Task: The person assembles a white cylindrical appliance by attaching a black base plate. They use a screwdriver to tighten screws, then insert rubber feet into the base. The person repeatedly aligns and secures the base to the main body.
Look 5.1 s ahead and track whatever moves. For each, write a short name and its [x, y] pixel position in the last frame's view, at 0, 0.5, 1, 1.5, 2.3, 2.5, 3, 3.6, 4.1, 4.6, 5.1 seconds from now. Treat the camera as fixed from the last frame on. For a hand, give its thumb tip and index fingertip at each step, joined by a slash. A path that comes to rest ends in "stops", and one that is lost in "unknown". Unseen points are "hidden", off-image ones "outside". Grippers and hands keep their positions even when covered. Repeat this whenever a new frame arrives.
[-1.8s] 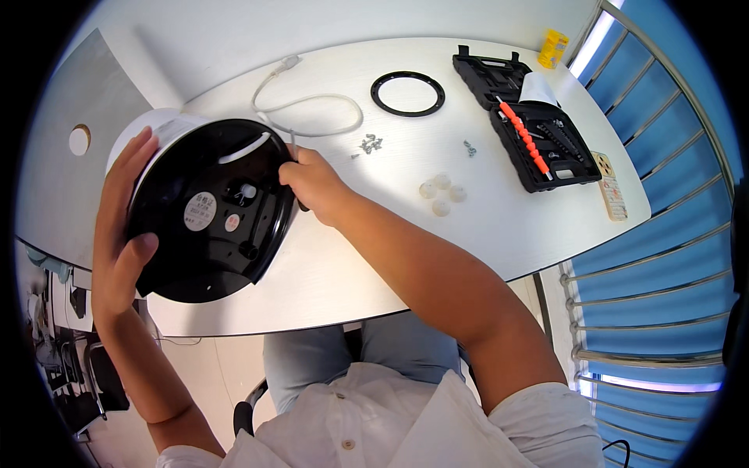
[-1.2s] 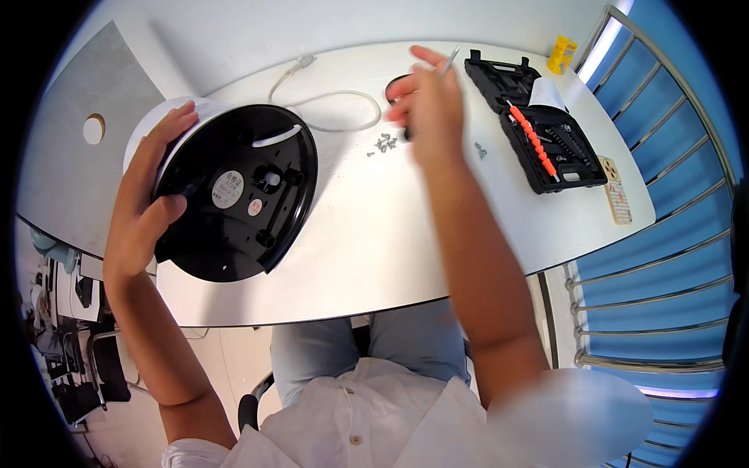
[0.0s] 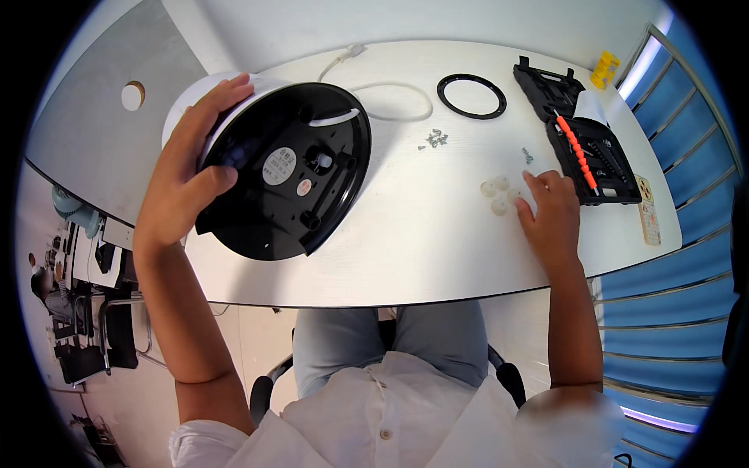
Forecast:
white cylindrical appliance with black base: [276, 164] [276, 164] [276, 161] [277, 160] [281, 157] [275, 158] [264, 156] [261, 160] [265, 159] [264, 155] [271, 154]
translucent rubber foot: [514, 195] [522, 182] [326, 206] [335, 214] [312, 229] [312, 224] [309, 228] [310, 221] [307, 223] stops
left hand: [221, 184]/[248, 93] [221, 186]/[244, 95] [224, 183]/[242, 96] [226, 181]/[242, 95] [229, 166]/[257, 86] [232, 165]/[257, 87] [241, 162]/[258, 85] [242, 166]/[257, 86] [242, 167]/[256, 86] [241, 167]/[256, 85] [237, 162]/[252, 85]
right hand: [523, 203]/[529, 175] [512, 191]/[519, 179] [325, 220]/[321, 202] [333, 225]/[326, 213] [310, 250]/[317, 223] [309, 241]/[312, 216] [315, 239]/[312, 227] [322, 221]/[316, 218] [316, 219]/[313, 214] [310, 222]/[317, 209] [305, 223]/[310, 209]

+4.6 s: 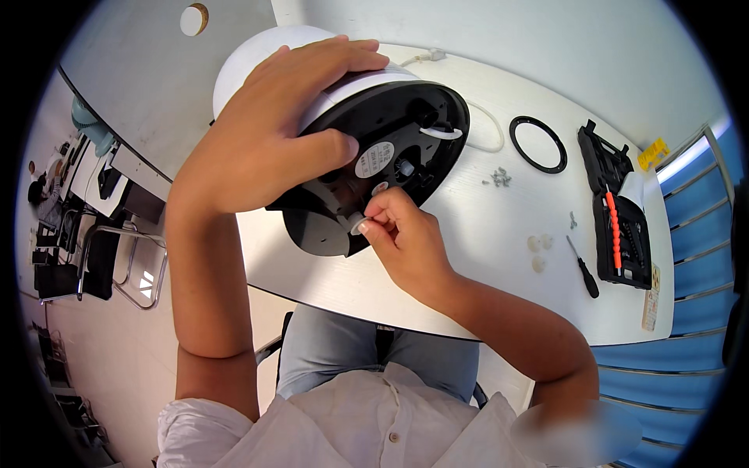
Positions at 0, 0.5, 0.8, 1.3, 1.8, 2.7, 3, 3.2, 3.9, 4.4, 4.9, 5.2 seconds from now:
left hand: [331, 153]/[371, 61] [333, 148]/[363, 58] [330, 141]/[372, 64] [324, 145]/[372, 63] [323, 149]/[365, 63] [322, 151]/[366, 64] [323, 148]/[370, 64] [333, 157]/[362, 65] [351, 155]/[373, 71] [326, 156]/[369, 64] stops
right hand: [361, 224]/[374, 214] [358, 224]/[369, 212] [354, 226]/[367, 215] [353, 230]/[371, 212] [346, 230]/[365, 224] [352, 228]/[369, 223] [352, 226]/[370, 220] [352, 231]/[368, 219] [357, 234]/[377, 217] [350, 237]/[371, 217] [357, 231]/[368, 216] [368, 224]/[376, 215]

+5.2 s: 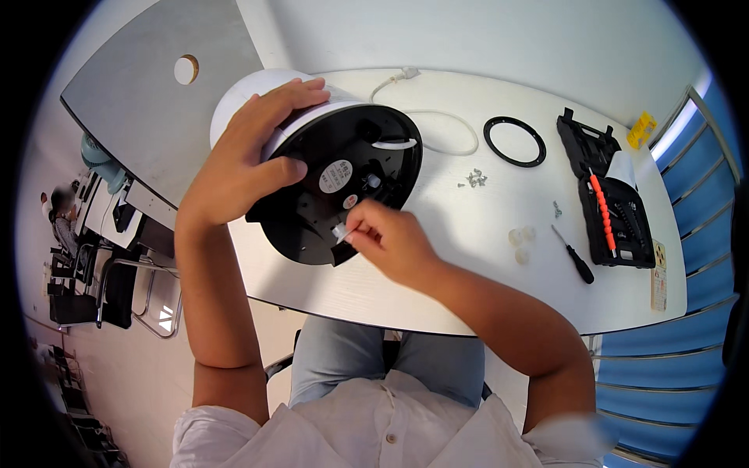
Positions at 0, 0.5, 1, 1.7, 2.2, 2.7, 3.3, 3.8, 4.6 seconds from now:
white cylindrical appliance with black base: [328, 170] [328, 170] [332, 169] [331, 168] [337, 167] [328, 169] [335, 157] stops
translucent rubber foot: [341, 233] [370, 208] [371, 206] [367, 206] [366, 205] [377, 177] [366, 265] [354, 280] [351, 269]
left hand: [290, 176]/[318, 97] [291, 175]/[318, 100] [297, 174]/[323, 98] [302, 172]/[322, 99] [319, 127]/[334, 95] [302, 128]/[323, 90] [322, 95]/[344, 77] [278, 61]/[293, 40] [312, 60]/[317, 60]
right hand: [351, 235]/[356, 226] [381, 210]/[382, 204] [381, 208]/[383, 204] [373, 208]/[379, 198] [374, 204]/[378, 197] [391, 179]/[395, 175] [370, 262]/[366, 257] [359, 275]/[360, 271] [356, 264]/[358, 261]

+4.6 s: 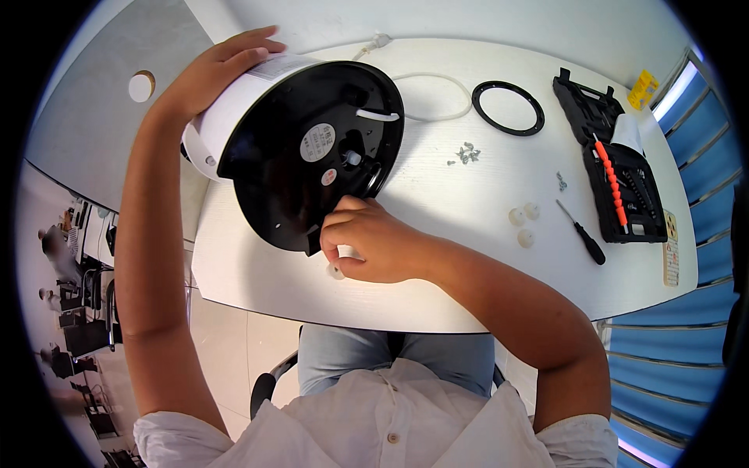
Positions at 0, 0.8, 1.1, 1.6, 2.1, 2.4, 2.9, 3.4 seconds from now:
translucent rubber foot: [337, 270] [338, 265] [337, 263] [322, 215] stops
left hand: [261, 49]/[271, 47] [317, 78]/[359, 58] [311, 78]/[345, 84] [310, 77]/[343, 85] [319, 77]/[351, 85] [320, 76]/[351, 85] [315, 77]/[348, 87] [311, 79]/[348, 87]
right hand: [342, 264]/[343, 261] [342, 258]/[345, 258] [341, 256]/[343, 254] [336, 211]/[335, 207] [325, 213]/[324, 206] [322, 211]/[323, 199] [318, 217]/[328, 203] [320, 217]/[334, 202]

